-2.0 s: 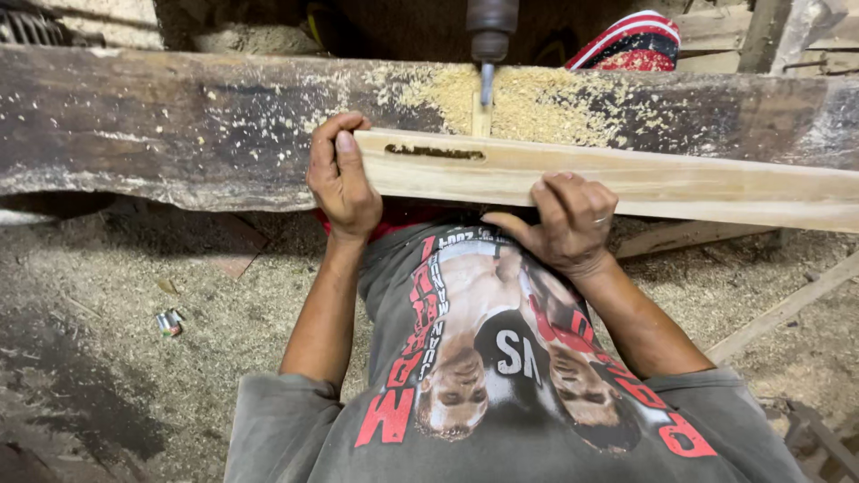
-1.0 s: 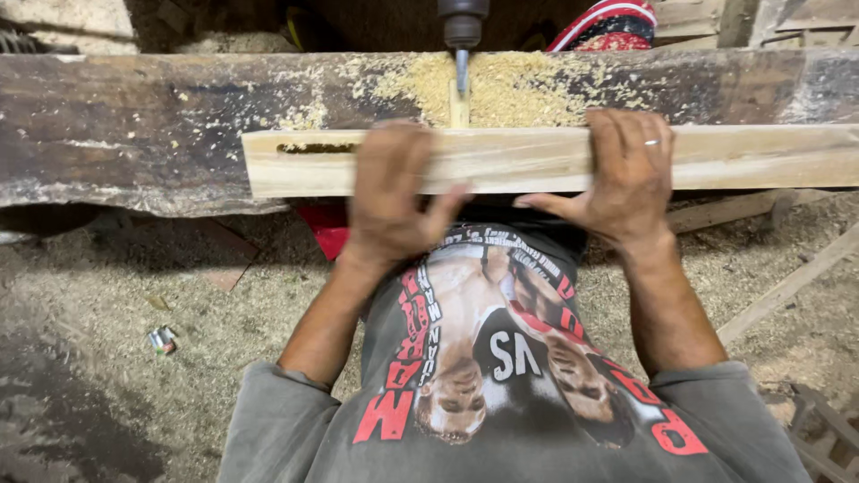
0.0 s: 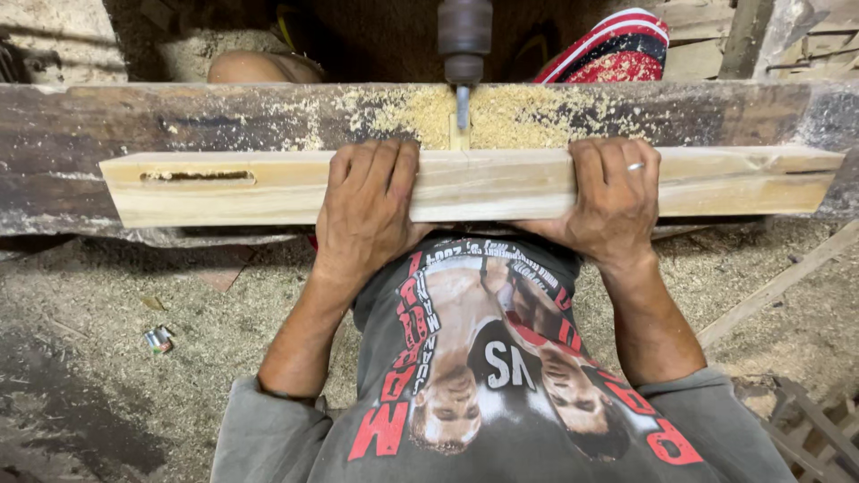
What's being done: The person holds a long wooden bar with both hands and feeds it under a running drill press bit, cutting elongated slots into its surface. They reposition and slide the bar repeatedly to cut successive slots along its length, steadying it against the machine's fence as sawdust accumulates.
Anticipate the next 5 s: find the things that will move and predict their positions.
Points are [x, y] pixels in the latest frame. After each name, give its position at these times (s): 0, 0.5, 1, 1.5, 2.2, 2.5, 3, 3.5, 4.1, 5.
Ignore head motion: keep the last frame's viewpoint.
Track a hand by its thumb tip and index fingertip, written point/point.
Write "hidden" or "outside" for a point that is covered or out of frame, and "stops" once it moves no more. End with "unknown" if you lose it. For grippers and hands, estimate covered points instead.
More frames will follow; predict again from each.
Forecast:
long pale wooden bar: [472, 185] [476, 192] [475, 195] [475, 191] [478, 188] [478, 185] [478, 170] [477, 177] [474, 158] [473, 148]
left hand: [441, 217]/[408, 143] [415, 207]/[404, 155] [415, 205]/[407, 159] [414, 191]/[408, 154] [418, 199]/[410, 153] [417, 186]/[413, 151] [425, 196]/[411, 132] [423, 207]/[410, 140] [443, 179]/[408, 118] [435, 176]/[384, 108]
right hand: [505, 215]/[573, 150] [505, 221]/[571, 160] [507, 223]/[572, 163] [507, 218]/[571, 160] [508, 218]/[574, 157] [506, 215]/[575, 152] [502, 200]/[573, 134] [497, 202]/[567, 142] [500, 192]/[574, 125] [497, 177]/[572, 112]

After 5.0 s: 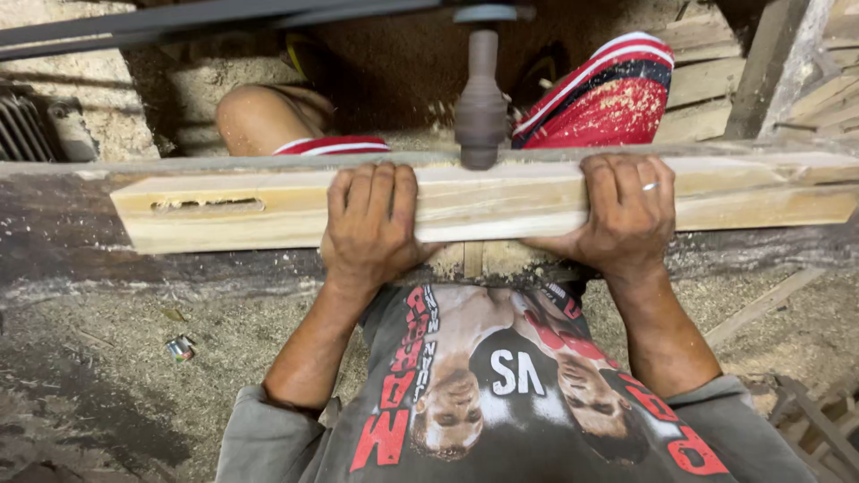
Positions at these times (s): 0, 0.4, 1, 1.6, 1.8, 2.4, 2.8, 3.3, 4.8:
long pale wooden bar: [489, 203] [490, 236] [489, 218] [481, 244] [480, 242] [475, 237] [472, 234] [474, 232] [472, 249]
left hand: [450, 228]/[400, 166] [443, 258]/[406, 205] [444, 240]/[403, 186] [433, 256]/[397, 214] [436, 255]/[396, 212] [433, 253]/[395, 206] [433, 254]/[396, 202] [436, 248]/[395, 197] [438, 267]/[388, 220]
right hand: [511, 229]/[588, 168] [509, 259]/[577, 209] [509, 242]/[580, 186] [531, 268]/[603, 211] [528, 266]/[602, 206] [529, 265]/[602, 202] [528, 262]/[603, 203] [528, 260]/[605, 199] [520, 272]/[593, 217]

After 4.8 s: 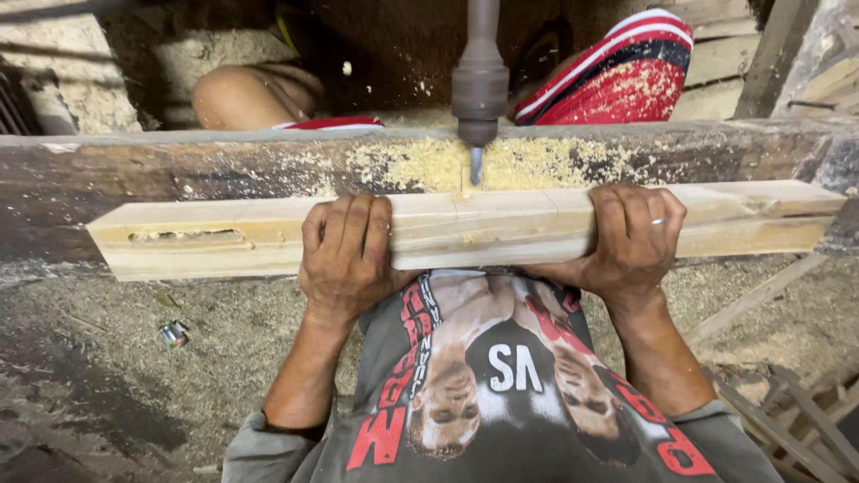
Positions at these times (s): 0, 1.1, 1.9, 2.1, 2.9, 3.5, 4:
long pale wooden bar: [467, 229] [461, 220] [462, 211] [463, 204] [457, 202] [457, 225] [454, 224]
left hand: [431, 248]/[379, 198] [429, 233]/[379, 185] [418, 227]/[378, 176] [424, 222]/[377, 170] [435, 218]/[373, 166] [418, 239]/[402, 189] [413, 227]/[399, 189]
right hand: [517, 255]/[593, 198] [518, 252]/[596, 189] [518, 244]/[600, 178] [520, 237]/[603, 173] [516, 228]/[600, 168] [507, 255]/[588, 195] [508, 255]/[586, 191]

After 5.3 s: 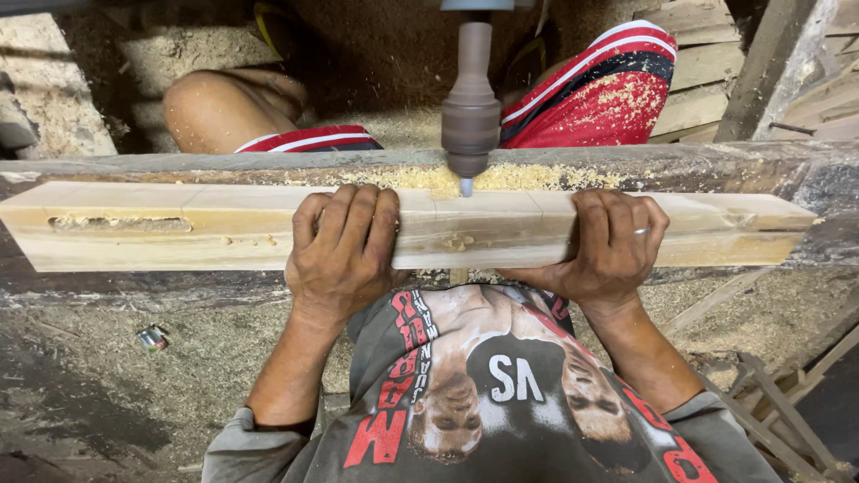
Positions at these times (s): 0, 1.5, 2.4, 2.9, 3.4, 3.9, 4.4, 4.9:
long pale wooden bar: [440, 228] [435, 248] [435, 241] [432, 234] [431, 225] [433, 206] [428, 249] [428, 246]
left hand: [403, 244]/[387, 191] [397, 263]/[379, 216] [391, 251]/[377, 207] [404, 258]/[375, 198] [394, 234]/[376, 185] [404, 230]/[375, 167] [418, 269]/[375, 214] [412, 261]/[389, 210]
right hand: [494, 260]/[577, 199] [488, 274]/[567, 217] [487, 271]/[568, 208] [486, 269]/[569, 206] [489, 256]/[574, 191] [491, 236]/[577, 168] [482, 270]/[560, 217] [482, 277]/[559, 214]

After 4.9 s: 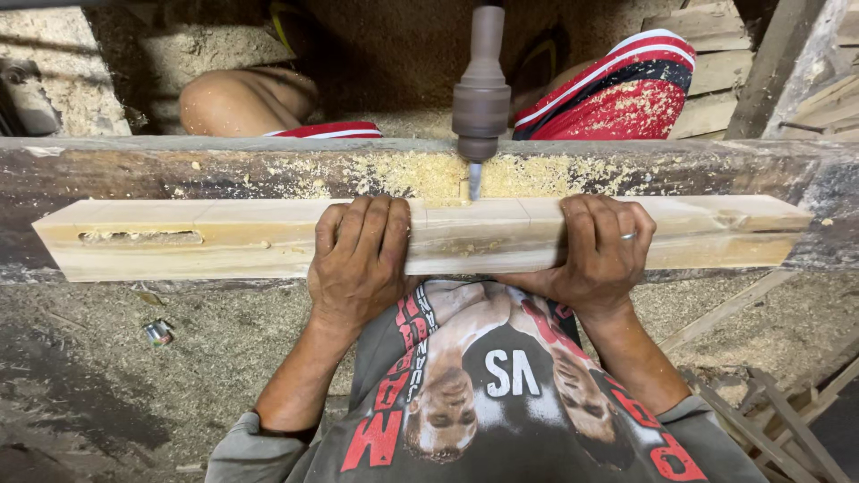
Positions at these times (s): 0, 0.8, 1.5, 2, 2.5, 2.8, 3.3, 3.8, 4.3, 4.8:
long pale wooden bar: [435, 236] [432, 212] [435, 228] [429, 226] [429, 226] [427, 224] [431, 209] [433, 215] [426, 240] [420, 235]
left hand: [419, 253]/[398, 199] [431, 229]/[402, 171] [424, 249]/[405, 192] [416, 245]/[396, 188] [415, 246]/[398, 186] [406, 242]/[397, 185] [412, 224]/[397, 167] [412, 227]/[394, 177] [413, 256]/[390, 207] [405, 249]/[387, 200]
right hand: [489, 269]/[567, 207] [492, 241]/[578, 183] [493, 254]/[574, 199] [484, 259]/[565, 202] [484, 260]/[566, 203] [484, 259]/[566, 201] [491, 237]/[577, 170] [488, 245]/[573, 180] [506, 270]/[581, 209] [507, 265]/[585, 206]

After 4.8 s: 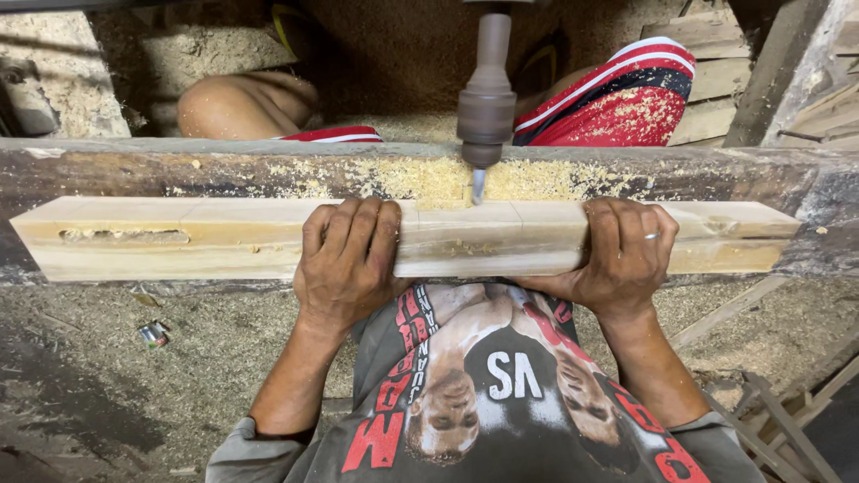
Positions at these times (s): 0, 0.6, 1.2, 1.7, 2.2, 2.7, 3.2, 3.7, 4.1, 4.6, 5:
long pale wooden bar: [423, 239] [425, 236] [425, 232] [424, 221] [427, 200] [419, 242] [414, 244] [416, 238] [416, 237] [415, 233] [414, 230]
left hand: [408, 253]/[391, 204] [409, 254]/[394, 201] [417, 256]/[392, 194] [408, 239]/[389, 179] [425, 220]/[386, 157] [421, 260]/[381, 205] [412, 258]/[388, 208] [419, 261]/[391, 201] [424, 259]/[392, 198] [418, 253]/[392, 194] [414, 241]/[389, 191]
right hand: [509, 270]/[588, 211] [512, 267]/[591, 206] [511, 269]/[591, 204] [512, 250]/[596, 188] [517, 230]/[605, 166] [500, 271]/[580, 217] [496, 271]/[575, 217] [498, 267]/[580, 213] [499, 267]/[581, 211] stops

